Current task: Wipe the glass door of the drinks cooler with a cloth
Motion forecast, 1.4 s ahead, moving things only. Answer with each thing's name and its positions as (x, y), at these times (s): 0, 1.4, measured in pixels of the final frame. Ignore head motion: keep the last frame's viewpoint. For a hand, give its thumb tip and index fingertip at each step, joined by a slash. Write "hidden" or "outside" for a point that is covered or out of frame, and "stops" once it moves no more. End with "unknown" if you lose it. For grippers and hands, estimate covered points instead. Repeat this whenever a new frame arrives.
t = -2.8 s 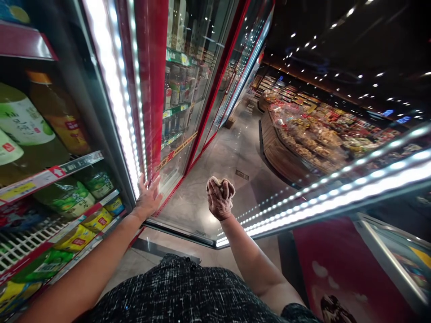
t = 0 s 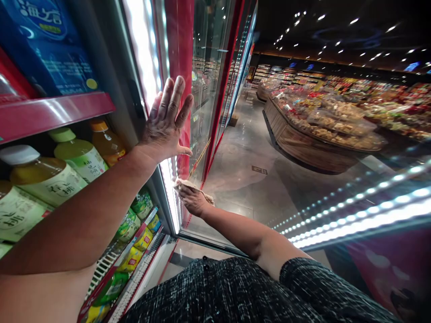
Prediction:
beige cleaning cloth: (191, 189) (213, 187)
left hand: (191, 153)/(193, 94) (202, 154)/(186, 104)
right hand: (182, 196)/(174, 191) (205, 196)/(198, 188)

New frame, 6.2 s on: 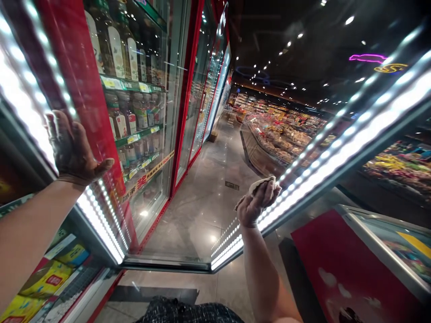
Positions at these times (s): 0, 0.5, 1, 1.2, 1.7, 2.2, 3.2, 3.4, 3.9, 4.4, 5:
beige cleaning cloth: (261, 190) (243, 187) (228, 183) (205, 193) (184, 191) (172, 188) (140, 190) (136, 183) (119, 187) (108, 176) (98, 171)
right hand: (246, 195)/(259, 185) (228, 192)/(236, 179) (212, 186)/(218, 172) (195, 195)/(192, 182) (175, 196)/(170, 184) (162, 194)/(155, 182) (127, 194)/(116, 185) (122, 190)/(112, 179) (109, 196)/(94, 184) (90, 191)/(80, 179) (80, 182)/(69, 169)

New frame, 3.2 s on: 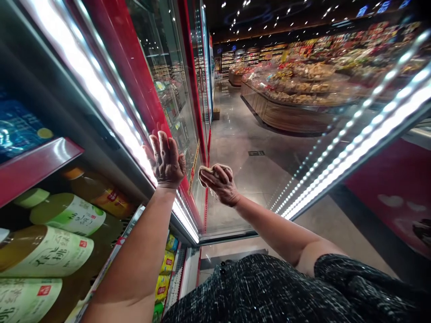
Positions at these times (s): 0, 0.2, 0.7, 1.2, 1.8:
beige cleaning cloth: (215, 176) (208, 172) (195, 180) (183, 175) (180, 172)
left hand: (182, 155)/(176, 139) (183, 155)/(179, 139) (182, 121)/(175, 99) (185, 119)/(174, 90) (186, 120)/(174, 92)
right hand: (204, 184)/(196, 179) (199, 182)/(191, 175) (191, 190)/(179, 184) (177, 191)/(167, 184) (172, 185)/(161, 178)

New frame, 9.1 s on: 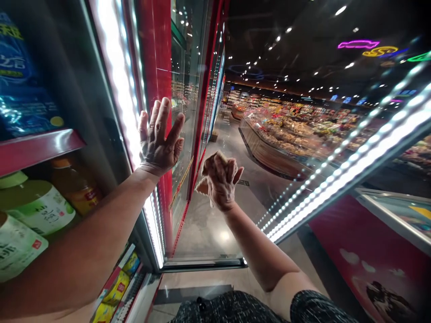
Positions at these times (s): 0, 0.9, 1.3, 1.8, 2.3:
beige cleaning cloth: (218, 171) (185, 168) (170, 182) (162, 183) (176, 173)
left hand: (182, 141)/(186, 118) (184, 106)/(183, 72) (197, 108)/(196, 55) (194, 110)/(196, 51) (192, 110)/(194, 47)
right hand: (206, 177)/(201, 163) (175, 179)/(169, 162) (166, 192)/(154, 181) (157, 192)/(144, 182) (171, 181)/(157, 170)

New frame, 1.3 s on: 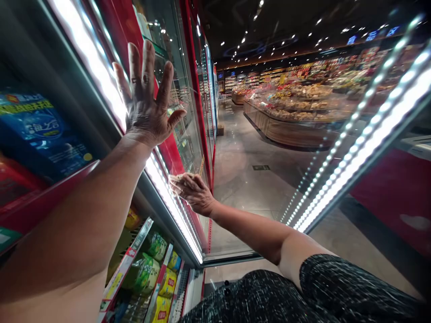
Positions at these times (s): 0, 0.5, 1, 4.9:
beige cleaning cloth: (185, 184) (179, 186) (188, 174) (397, 100)
right hand: (184, 193)/(172, 186) (177, 195)/(164, 189) (185, 182)/(171, 176) (371, 114)/(397, 88)

